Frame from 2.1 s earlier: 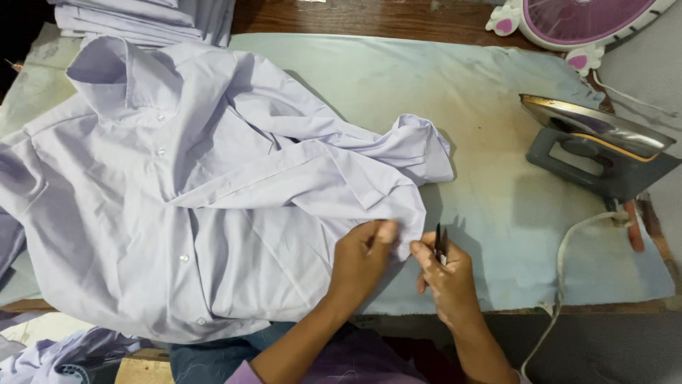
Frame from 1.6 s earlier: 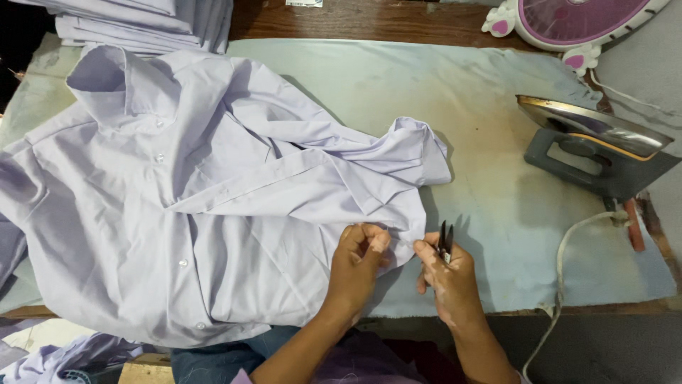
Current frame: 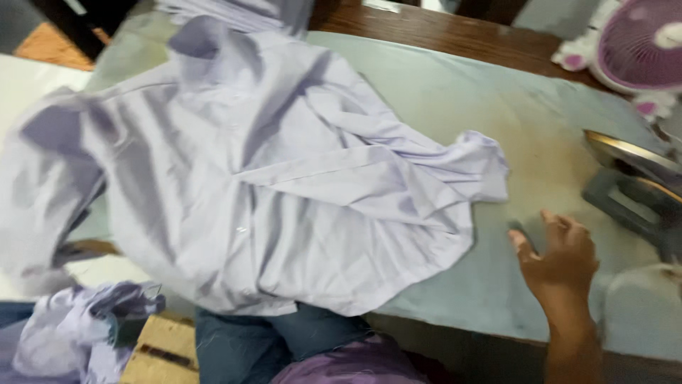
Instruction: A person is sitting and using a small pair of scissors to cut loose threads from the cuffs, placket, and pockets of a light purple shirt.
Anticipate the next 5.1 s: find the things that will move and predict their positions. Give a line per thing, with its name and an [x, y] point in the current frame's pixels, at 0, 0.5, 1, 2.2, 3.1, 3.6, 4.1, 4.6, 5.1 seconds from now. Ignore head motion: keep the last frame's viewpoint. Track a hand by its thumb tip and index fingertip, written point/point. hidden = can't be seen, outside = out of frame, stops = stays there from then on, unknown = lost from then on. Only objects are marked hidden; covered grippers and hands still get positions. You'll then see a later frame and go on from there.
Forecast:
light purple button-up shirt: [250, 176] [265, 176] [267, 189] [265, 181] [259, 184] [262, 180] [262, 177] [260, 185] [254, 190]
small thread scissors: [479, 245] [477, 194] [530, 246] stops
left hand: [207, 344]/[211, 354] [243, 281]/[235, 266] [253, 283]/[257, 273] [248, 233]/[253, 232] [252, 223]/[251, 223] [258, 221]/[254, 216] [262, 222]/[256, 212] [259, 297]/[255, 293] [259, 296]/[264, 298]
right hand: [516, 241]/[546, 217] [455, 209]/[441, 190] [248, 230]/[263, 212] [263, 230]/[264, 223] [256, 229]/[260, 224] [262, 228]/[263, 218] [270, 211]/[269, 215] [302, 271]/[304, 269] [279, 286]/[280, 280]

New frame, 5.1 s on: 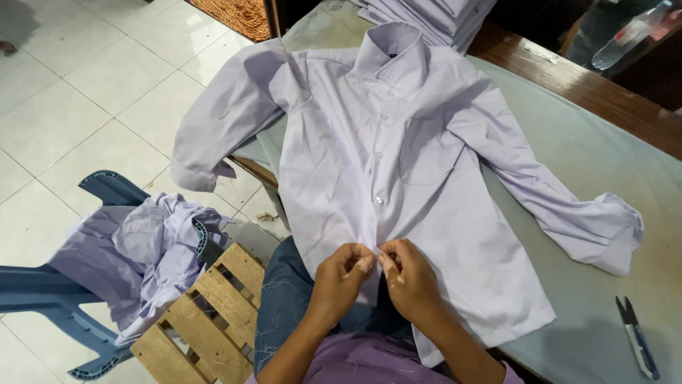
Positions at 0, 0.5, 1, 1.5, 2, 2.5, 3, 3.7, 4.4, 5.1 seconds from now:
light purple button-up shirt: [382, 176] [385, 172] [392, 174] [389, 176] [393, 176] [382, 172] [399, 119] [399, 119] [399, 119] [400, 125]
small thread scissors: [636, 336] [636, 336] [636, 336] [636, 336] [636, 336] [636, 336] [636, 336] [630, 324] [457, 177] [420, 172]
left hand: [370, 264]/[373, 268] [377, 263]/[381, 260] [385, 257]/[380, 261] [387, 260]/[376, 253] [391, 251]/[388, 242] [311, 238]/[308, 234] [375, 143]/[378, 127] [392, 193]/[408, 183] [402, 202]/[420, 190] [404, 203]/[420, 193]
right hand: [384, 263]/[385, 260] [392, 266]/[386, 261] [391, 263]/[396, 261] [400, 265]/[397, 258] [406, 236]/[405, 243] [461, 130]/[474, 124] [440, 174]/[443, 138] [619, 325]/[636, 323] [438, 193]/[436, 174] [422, 188]/[411, 173]

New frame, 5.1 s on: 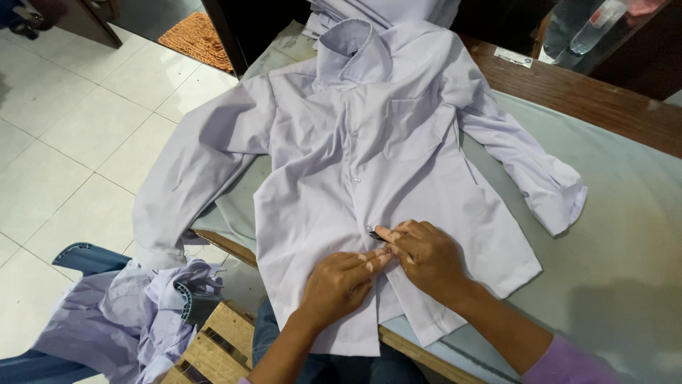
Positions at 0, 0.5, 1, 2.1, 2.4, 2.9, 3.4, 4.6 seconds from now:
light purple button-up shirt: [360, 183] [362, 187] [359, 189] [356, 196] [356, 196] [357, 203] [351, 204] [357, 208]
small thread scissors: [388, 240] [422, 271] [410, 280] [473, 299] [431, 369] [434, 352] [430, 369] [395, 316]
left hand: [376, 273]/[391, 262] [379, 276]/[387, 270] [378, 279]/[388, 268] outside outside [400, 358]/[399, 360] outside [367, 304]/[368, 301]
right hand: [396, 247]/[381, 234] [416, 283]/[406, 266] [408, 285]/[395, 275] [440, 311]/[441, 291] [435, 377]/[422, 360] [436, 353]/[420, 338] [416, 363]/[403, 337] [377, 305]/[377, 304]

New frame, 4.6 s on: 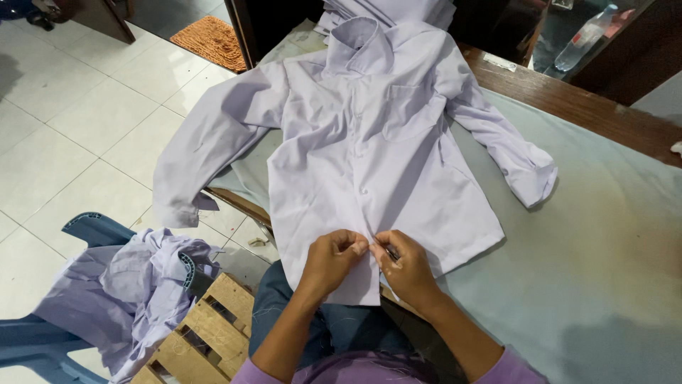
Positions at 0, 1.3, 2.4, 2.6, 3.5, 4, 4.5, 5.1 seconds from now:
light purple button-up shirt: [362, 162] [363, 162] [368, 160] [371, 162] [389, 261] stops
small thread scissors: [391, 252] [408, 238] [413, 232] [417, 232] [578, 306] [387, 206] [489, 234] [603, 266]
left hand: [366, 251]/[367, 250] [375, 245]/[368, 245] [378, 243]/[370, 243] [382, 244]/[373, 244] [322, 342]/[306, 361] [396, 267]/[392, 242] [394, 266]/[391, 238] [288, 185]/[265, 162]
right hand: [375, 254]/[375, 252] [379, 250]/[385, 245] [380, 249]/[383, 241] [388, 244]/[390, 243] [562, 327]/[535, 301] [376, 221]/[372, 215] [514, 280]/[502, 308] [562, 200]/[557, 192]

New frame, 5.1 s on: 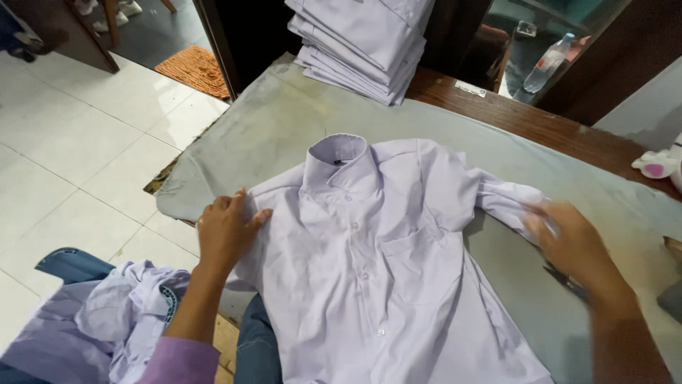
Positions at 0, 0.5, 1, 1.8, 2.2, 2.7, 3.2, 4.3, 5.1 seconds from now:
light purple button-up shirt: [371, 293] [252, 180] [257, 173] [312, 215] [313, 216] [299, 220] [279, 228] [281, 230] [268, 220]
left hand: [268, 218]/[244, 196] [49, 167]/[33, 178] [370, 98]/[367, 92] [382, 289]/[388, 266] [393, 344]/[396, 322] [373, 337]/[358, 306] [329, 308]/[350, 299] [320, 295]/[337, 291] [233, 246]/[271, 223]
right hand: [532, 225]/[528, 216] [439, 59]/[430, 58] outside/[310, 377] [439, 285]/[423, 260] [396, 270]/[394, 271] [369, 287]/[366, 287] [346, 312]/[333, 310] [339, 326]/[333, 328] [334, 322]/[336, 327]

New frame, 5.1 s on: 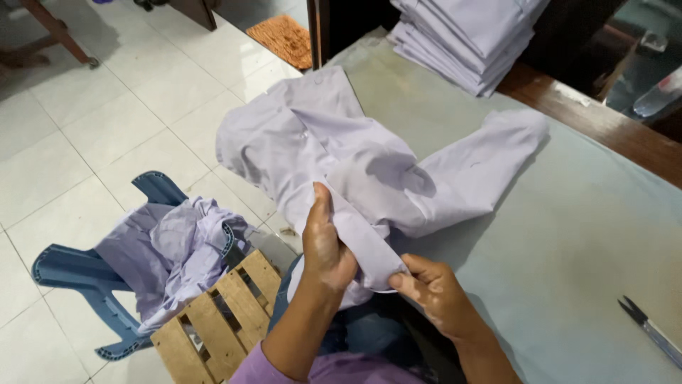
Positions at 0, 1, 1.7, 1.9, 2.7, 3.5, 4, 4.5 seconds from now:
light purple button-up shirt: [352, 176] [393, 128] [344, 177] [341, 185] [346, 183] [350, 184] [354, 191] [350, 185]
left hand: [319, 190]/[353, 179] [406, 169]/[383, 140] [340, 233]/[368, 253] [355, 223]/[376, 258] [386, 218]/[388, 233] [376, 211]/[399, 227] [412, 257]/[424, 249] [342, 215]/[384, 207]
right hand: [391, 285]/[392, 291] [520, 182]/[509, 186] [388, 258]/[380, 251] [399, 263]/[393, 253] [386, 272]/[385, 252] [385, 283]/[385, 279] [410, 269]/[423, 248] [401, 283]/[412, 253]

